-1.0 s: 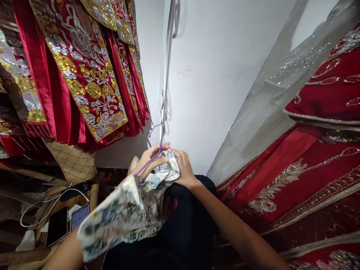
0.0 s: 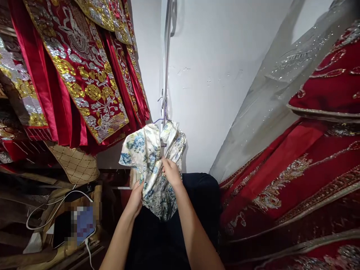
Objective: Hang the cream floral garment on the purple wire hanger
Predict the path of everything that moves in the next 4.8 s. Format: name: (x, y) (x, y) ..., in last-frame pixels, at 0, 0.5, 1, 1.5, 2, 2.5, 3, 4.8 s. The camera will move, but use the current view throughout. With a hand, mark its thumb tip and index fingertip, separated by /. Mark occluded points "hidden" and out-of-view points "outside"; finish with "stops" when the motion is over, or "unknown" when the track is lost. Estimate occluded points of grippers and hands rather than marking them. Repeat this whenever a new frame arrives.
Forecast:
cream floral garment: (156, 165) (160, 162) (161, 159) (158, 157) (158, 157) (163, 155) (158, 154) (165, 161)
left hand: (149, 178)/(151, 174) (148, 181)/(145, 175) (164, 182)/(165, 181) (168, 174)/(168, 173) (165, 179)/(162, 181) (171, 179)/(172, 180) (171, 177)/(172, 177) (163, 133)/(164, 134)
right hand: (162, 159)/(162, 168) (163, 174)/(165, 183) (163, 171)/(164, 179) (166, 171)/(170, 175) (165, 174)/(167, 179) (171, 174)/(172, 181) (170, 175)/(173, 180) (168, 141)/(169, 146)

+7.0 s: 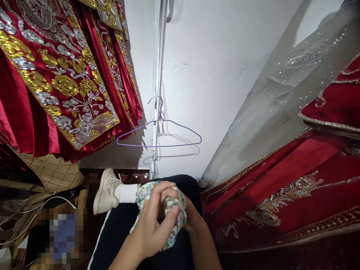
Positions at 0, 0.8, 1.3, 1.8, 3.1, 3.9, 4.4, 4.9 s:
cream floral garment: (162, 211) (148, 186) (151, 181) (144, 184) (162, 172) (164, 169) (131, 229) (149, 191)
purple wire hanger: (159, 133) (159, 133) (159, 133) (167, 135) (159, 121) (173, 116) (129, 181) (137, 151)
left hand: (174, 207)/(173, 186) (120, 189)/(117, 191) (126, 144)/(126, 144) (137, 128)/(142, 125) (134, 129)/(131, 135) (142, 121)/(142, 119) (146, 181)/(151, 182) (130, 135)/(132, 132)
right hand: (174, 182)/(158, 194) (167, 149)/(168, 154) (176, 153)/(182, 160) (169, 157)/(170, 164) (210, 136)/(197, 136) (213, 138)/(208, 142) (166, 196)/(159, 183) (185, 158)/(183, 168)

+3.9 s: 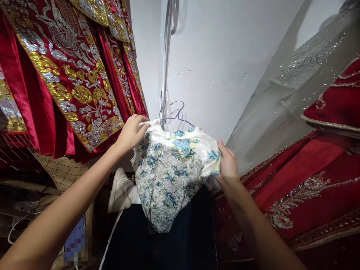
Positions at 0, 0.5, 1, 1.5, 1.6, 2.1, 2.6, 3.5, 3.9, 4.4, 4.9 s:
cream floral garment: (172, 171) (144, 225) (158, 191) (159, 172) (162, 171) (166, 177) (154, 169) (169, 183) (167, 181) (159, 181) (162, 181)
purple wire hanger: (179, 120) (142, 180) (147, 153) (152, 126) (157, 128) (159, 130) stops
left hand: (150, 125)/(149, 123) (157, 181)/(161, 182) (140, 138)/(141, 135) (153, 178)/(153, 171) (152, 179)/(155, 177) (161, 199)/(164, 206) (163, 193)/(154, 191) (163, 149)/(156, 144) (152, 154)/(151, 149) (166, 149)/(165, 154) (163, 148)/(162, 154)
right hand: (218, 140)/(213, 144) (175, 196)/(167, 183) (192, 160)/(190, 169) (191, 125)/(190, 132) (198, 131)/(197, 137) (205, 181)/(207, 177) (162, 203)/(162, 209) (171, 148)/(170, 135) (165, 147)/(164, 149) (167, 150)/(168, 154) (167, 148)/(166, 153)

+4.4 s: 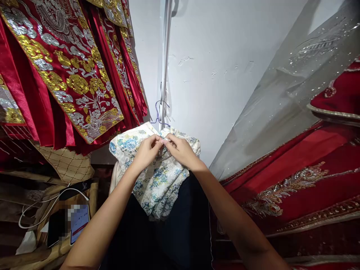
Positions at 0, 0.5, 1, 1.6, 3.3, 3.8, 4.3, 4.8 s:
cream floral garment: (157, 173) (160, 173) (178, 171) (164, 176) (177, 205) (167, 220) (170, 176) (160, 182)
left hand: (165, 142)/(164, 146) (162, 140)/(161, 146) (164, 151)/(164, 154) (141, 133)/(141, 138) (196, 229)/(206, 243) (155, 179)/(163, 180) (145, 182)/(138, 186) (125, 167)/(128, 168)
right hand: (167, 143)/(167, 147) (166, 140)/(165, 145) (214, 121)/(210, 128) (207, 174)/(206, 181) (203, 190)/(177, 205) (158, 208)/(164, 208) (185, 141)/(180, 133) (182, 156)/(177, 157)

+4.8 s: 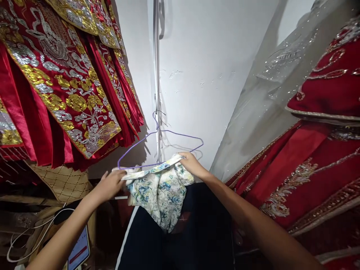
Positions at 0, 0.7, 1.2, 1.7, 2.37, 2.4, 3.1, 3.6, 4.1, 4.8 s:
cream floral garment: (162, 191) (161, 182) (168, 176) (168, 176) (134, 223) (126, 230) (161, 170) (158, 180) (149, 182) (159, 173)
purple wire hanger: (160, 146) (160, 146) (159, 129) (158, 129) (115, 173) (111, 176) (166, 132) (158, 143) stops
left hand: (126, 179)/(128, 179) (134, 149)/(138, 144) unknown
right hand: (181, 162)/(177, 163) (195, 155)/(197, 134) (202, 140)/(200, 144) (203, 144)/(193, 147) (175, 197)/(160, 172) (172, 190)/(161, 161) (188, 150)/(188, 131) (176, 180)/(172, 179) (161, 189)/(163, 198) (163, 195)/(165, 209)

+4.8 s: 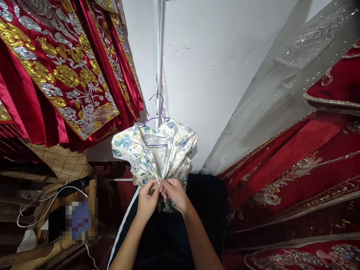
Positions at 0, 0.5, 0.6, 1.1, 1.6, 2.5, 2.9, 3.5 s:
cream floral garment: (156, 159) (148, 159) (145, 157) (158, 163) (149, 160) (163, 204) (162, 201) (154, 184)
left hand: (162, 187)/(163, 189) (163, 188)/(161, 193) (162, 187)/(158, 194) (157, 129)/(158, 131) (101, 146)/(103, 150) (167, 188)/(173, 173) (150, 200)/(151, 203) (137, 187)/(135, 189)
right hand: (160, 179)/(160, 192) (166, 129)/(166, 136) (166, 121)/(165, 128) (161, 128)/(158, 139) (159, 163)/(159, 173) (174, 168)/(152, 174) (164, 193)/(152, 180) (165, 145)/(162, 143)

